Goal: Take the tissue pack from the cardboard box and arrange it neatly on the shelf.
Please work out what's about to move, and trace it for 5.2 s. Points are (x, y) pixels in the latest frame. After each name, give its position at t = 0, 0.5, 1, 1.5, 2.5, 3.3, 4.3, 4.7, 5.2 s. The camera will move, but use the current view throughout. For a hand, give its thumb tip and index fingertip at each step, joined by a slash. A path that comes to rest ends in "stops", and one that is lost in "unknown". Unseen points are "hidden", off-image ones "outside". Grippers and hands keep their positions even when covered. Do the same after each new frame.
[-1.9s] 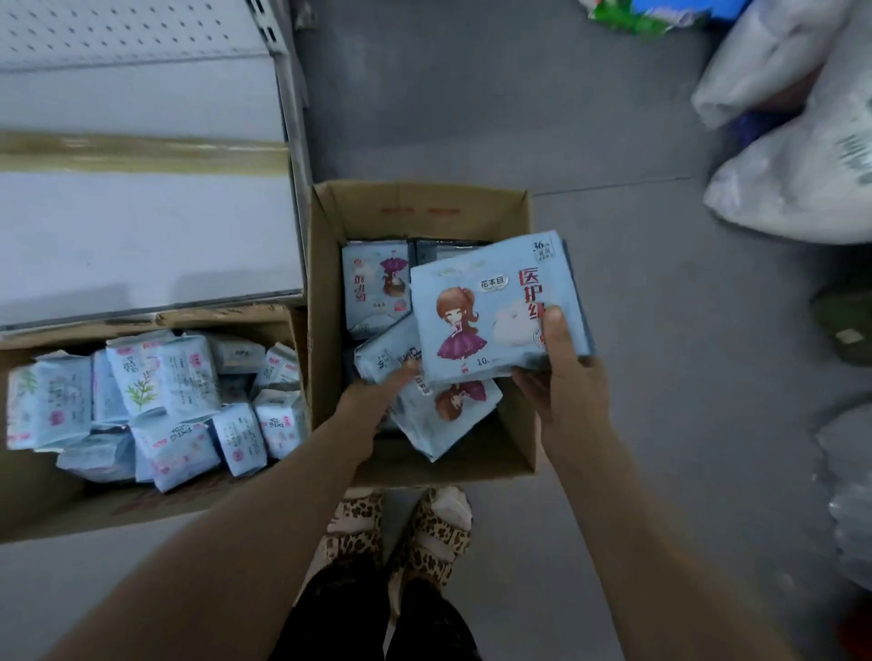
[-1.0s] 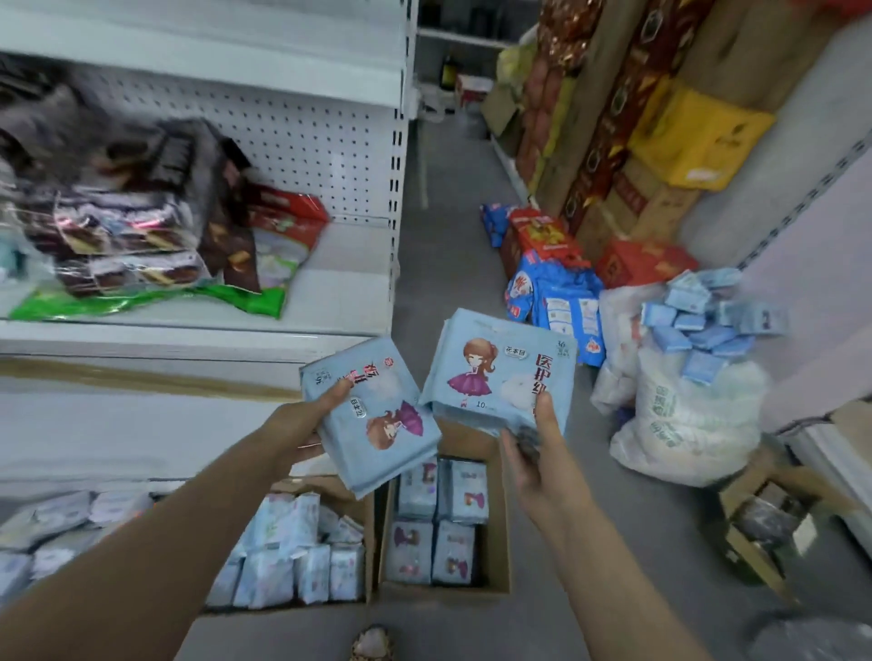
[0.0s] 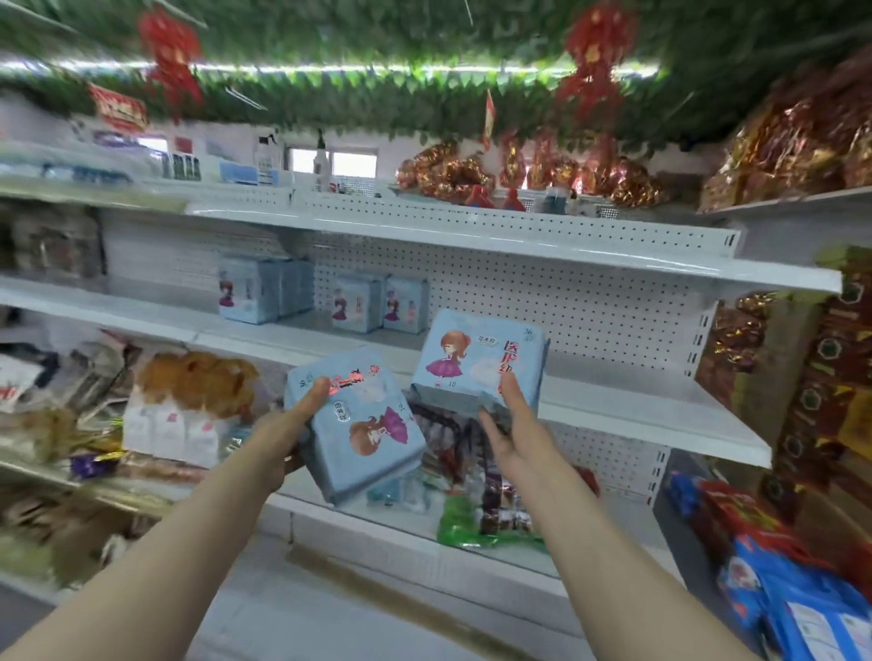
light blue tissue pack with cartoon girl: (357, 423) (304, 359) (301, 326) (303, 310) (261, 289) (265, 292) (264, 292) (259, 306) (265, 303)
light blue tissue pack with cartoon girl: (481, 364) (399, 327) (384, 330) (384, 342) (369, 333) stops
left hand: (328, 381)/(328, 406) (279, 317)/(290, 346) (285, 288)/(289, 312) (289, 275)/(298, 296) (255, 276)/(269, 261) (248, 271)/(266, 278) (244, 284)/(254, 295) (250, 285)/(261, 273) (257, 280)/(277, 267)
right hand: (501, 374)/(498, 386) (411, 324)/(415, 345) (387, 316)/(395, 338) (401, 315)/(415, 355) (276, 246)/(304, 270) (277, 288)/(301, 289) (277, 298)/(279, 307) (269, 294)/(302, 284) (269, 293)/(303, 273)

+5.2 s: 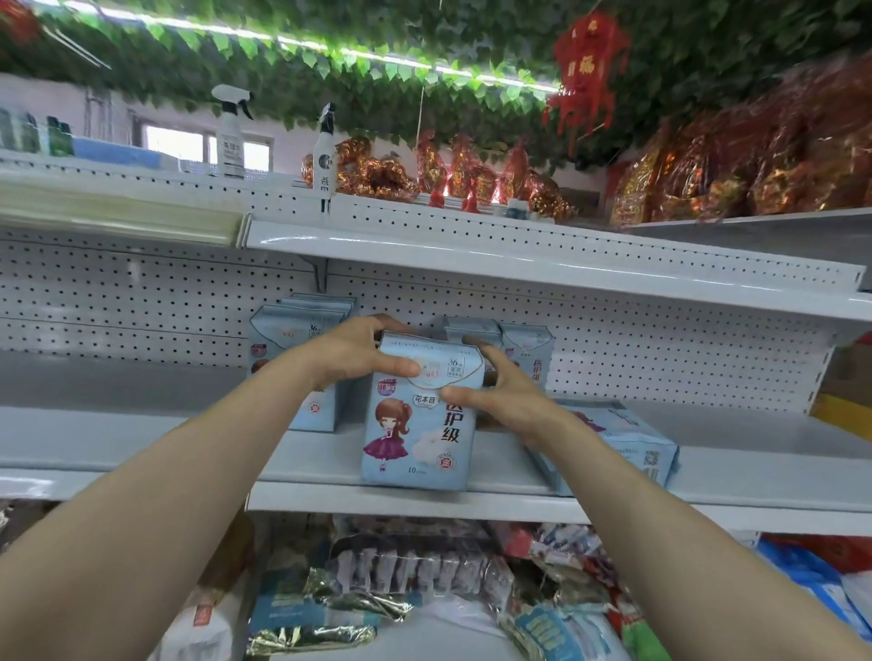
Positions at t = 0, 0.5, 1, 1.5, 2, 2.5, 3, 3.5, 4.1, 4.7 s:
light blue tissue pack with cartoon girl: (422, 414) (411, 394) (400, 369) (394, 349) (396, 348) (401, 339) stops
light blue tissue pack with cartoon girl: (620, 443) (620, 443) (620, 443) (620, 443) (620, 443) (620, 443) (620, 443) (601, 443) (515, 429) (484, 426)
left hand: (424, 376)/(415, 339) (401, 384)/(394, 327) (389, 360)/(381, 316) (387, 342)/(386, 298) (388, 340)/(380, 298) (406, 326)/(397, 285) (514, 365)/(479, 355) (557, 406)/(544, 435) (477, 431)/(474, 397) (436, 365)/(428, 402)
right hand: (439, 397)/(463, 346) (421, 384)/(442, 333) (409, 364)/(416, 326) (400, 345)/(412, 311) (401, 342)/(413, 303) (429, 328)/(433, 283) (532, 360)/(542, 349) (604, 412)/(620, 404) (537, 400)/(548, 405) (506, 358)/(506, 387)

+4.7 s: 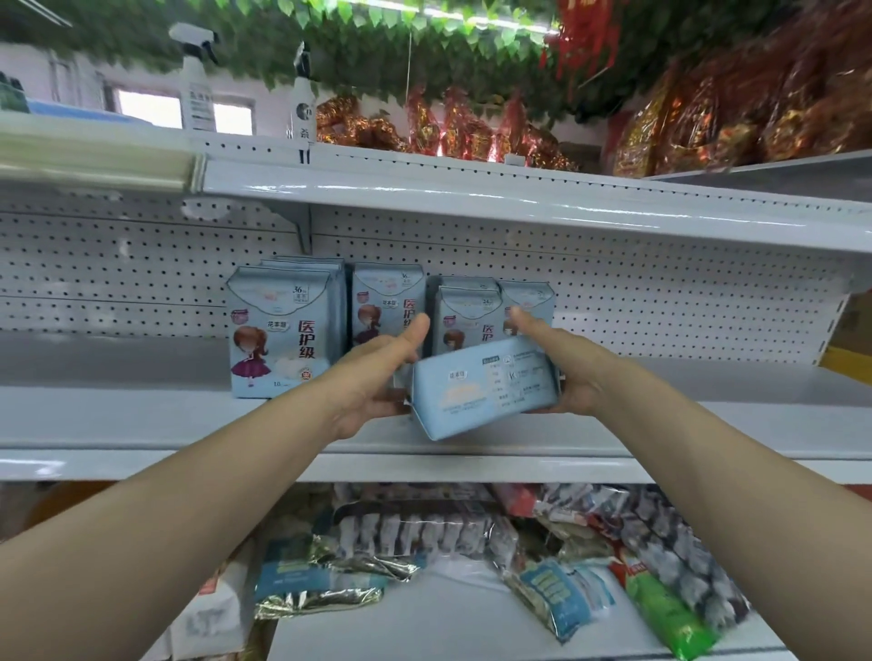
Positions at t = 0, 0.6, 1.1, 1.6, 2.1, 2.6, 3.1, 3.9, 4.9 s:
light blue tissue pack with cartoon girl: (484, 386) (445, 356) (430, 346) (419, 376) (400, 338) (390, 327) stops
left hand: (429, 321)/(422, 364) (403, 333)/(378, 348) (403, 349)/(379, 346) (408, 340)/(411, 274) (397, 323)/(382, 281) (381, 315)/(369, 270) (383, 314)/(367, 276) (388, 287)/(372, 248) outside
right hand: (506, 313)/(506, 346) (463, 364)/(507, 322) (451, 353)/(469, 317) (448, 333)/(431, 296) (413, 313)/(412, 260) (400, 306)/(404, 269) (400, 308)/(406, 277) (414, 289)/(420, 241) outside

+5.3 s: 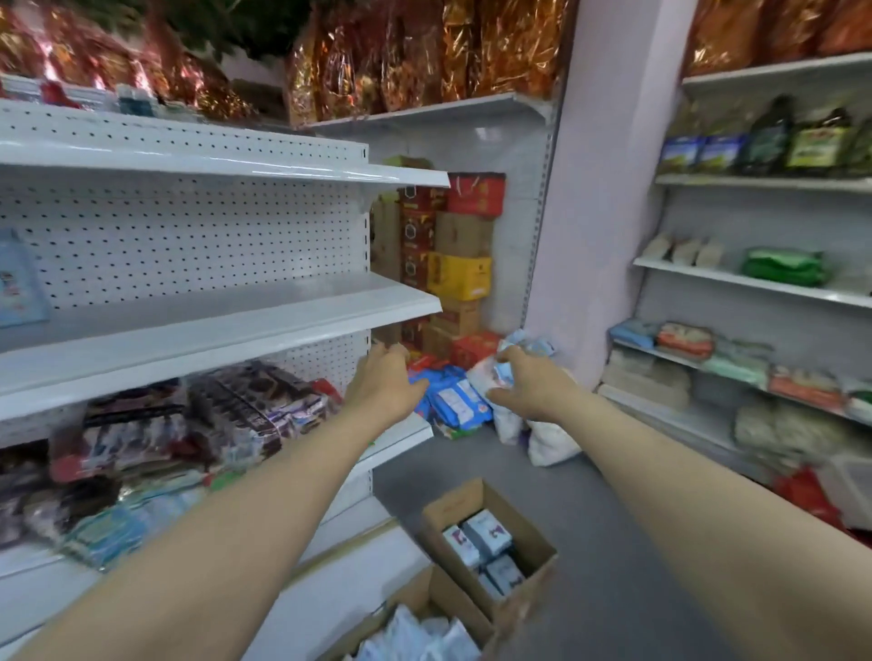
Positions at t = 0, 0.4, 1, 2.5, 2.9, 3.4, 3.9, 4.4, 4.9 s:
small light blue tissue pack with cartoon girl: (462, 547) (462, 547) (462, 547) (456, 539) (456, 543) (472, 543) (473, 477) (429, 459) (232, 459)
small light blue tissue pack with cartoon girl: (488, 533) (488, 533) (488, 533) (480, 525) (480, 527) (494, 527) (510, 465) (473, 435) (341, 400)
left hand: (425, 377)/(407, 358) (489, 353)/(471, 354) (501, 366)/(486, 376) (462, 539)/(463, 554) (463, 542)/(465, 555) (480, 533)/(478, 557) (483, 473)/(481, 486) (443, 462)/(437, 475) (248, 468)/(250, 484)
right hand: (490, 393)/(504, 361) (531, 358)/(541, 348) (534, 367)/(535, 366) (484, 529)/(486, 542) (483, 531)/(486, 541) (498, 531)/(500, 539) (518, 467)/(515, 476) (488, 441)/(482, 448) (364, 413)/(350, 417)

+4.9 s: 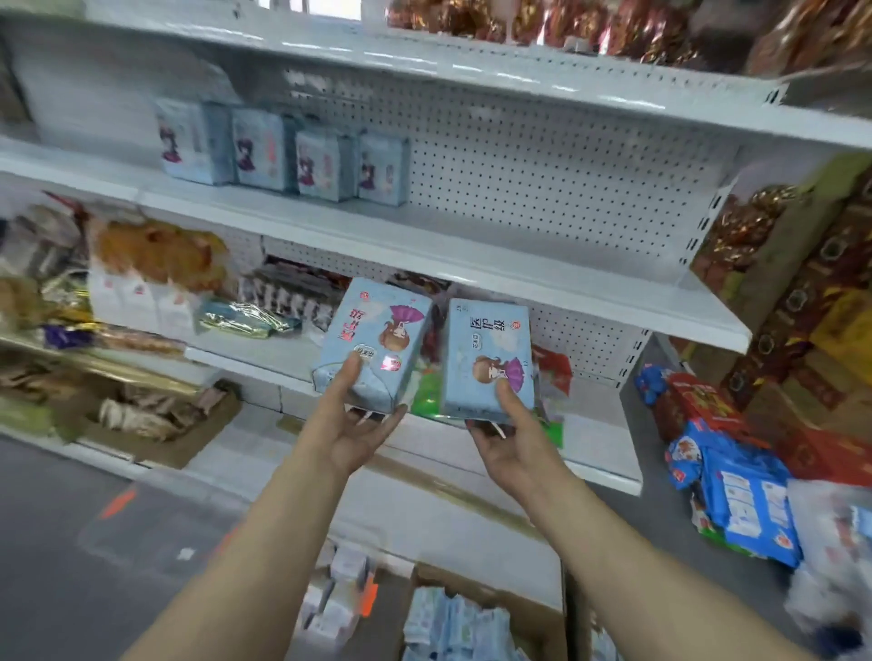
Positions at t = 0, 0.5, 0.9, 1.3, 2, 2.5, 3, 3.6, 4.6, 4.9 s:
small light blue tissue pack with cartoon girl: (373, 343) (278, 172) (279, 149) (229, 118) (198, 114) (210, 113) (209, 112) (130, 71) stops
small light blue tissue pack with cartoon girl: (488, 360) (401, 204) (385, 190) (330, 172) (278, 152) (270, 142) (259, 132) (232, 120) (248, 126) (236, 114)
left hand: (365, 354)/(373, 371) (287, 195)/(294, 218) (291, 154)/(292, 175) (295, 131)/(289, 140) (294, 141)/(304, 126) (303, 142)/(310, 124) (308, 145)/(310, 129) (275, 98)/(289, 118) (302, 126)/(319, 133) (279, 102)/(321, 124)
right hand: (491, 384)/(490, 382) (409, 215)/(414, 226) (406, 193)/(416, 214) (376, 193)/(384, 208) (351, 189)/(360, 202) (341, 183)/(350, 195) (330, 172)/(336, 183) (305, 160)/(314, 170) (322, 168)/(331, 152) (325, 145)/(323, 148)

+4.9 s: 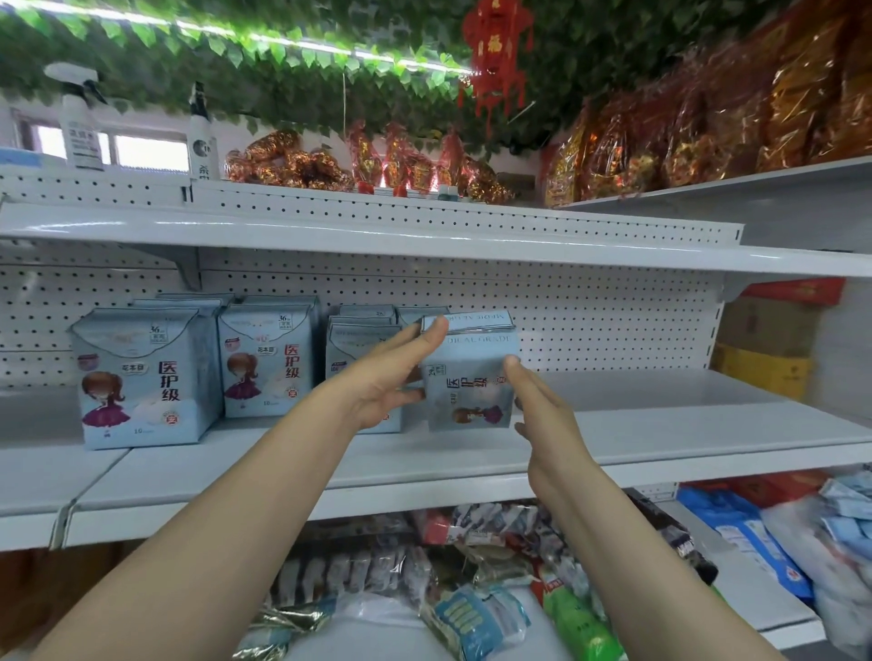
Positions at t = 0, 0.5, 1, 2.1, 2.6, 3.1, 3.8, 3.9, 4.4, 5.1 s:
small light blue tissue pack with cartoon girl: (469, 371) (466, 388) (446, 395) (381, 391) (360, 398) (363, 393) (361, 392) (362, 395) (380, 427) (380, 427)
left hand: (456, 321)/(441, 325) (430, 319)/(425, 362) (429, 380)/(424, 370) (379, 358)/(371, 328) (356, 361)/(345, 337) (359, 378)/(342, 337) (359, 378)/(341, 337) (360, 379)/(339, 342) (434, 368)/(396, 315) outside
right hand: (511, 363)/(498, 365) (503, 365)/(479, 376) (472, 386)/(525, 367) (400, 422)/(423, 399) (380, 430)/(405, 404) (379, 432)/(404, 398) (380, 438)/(405, 404) (380, 436)/(406, 404) (529, 422)/(545, 371) outside

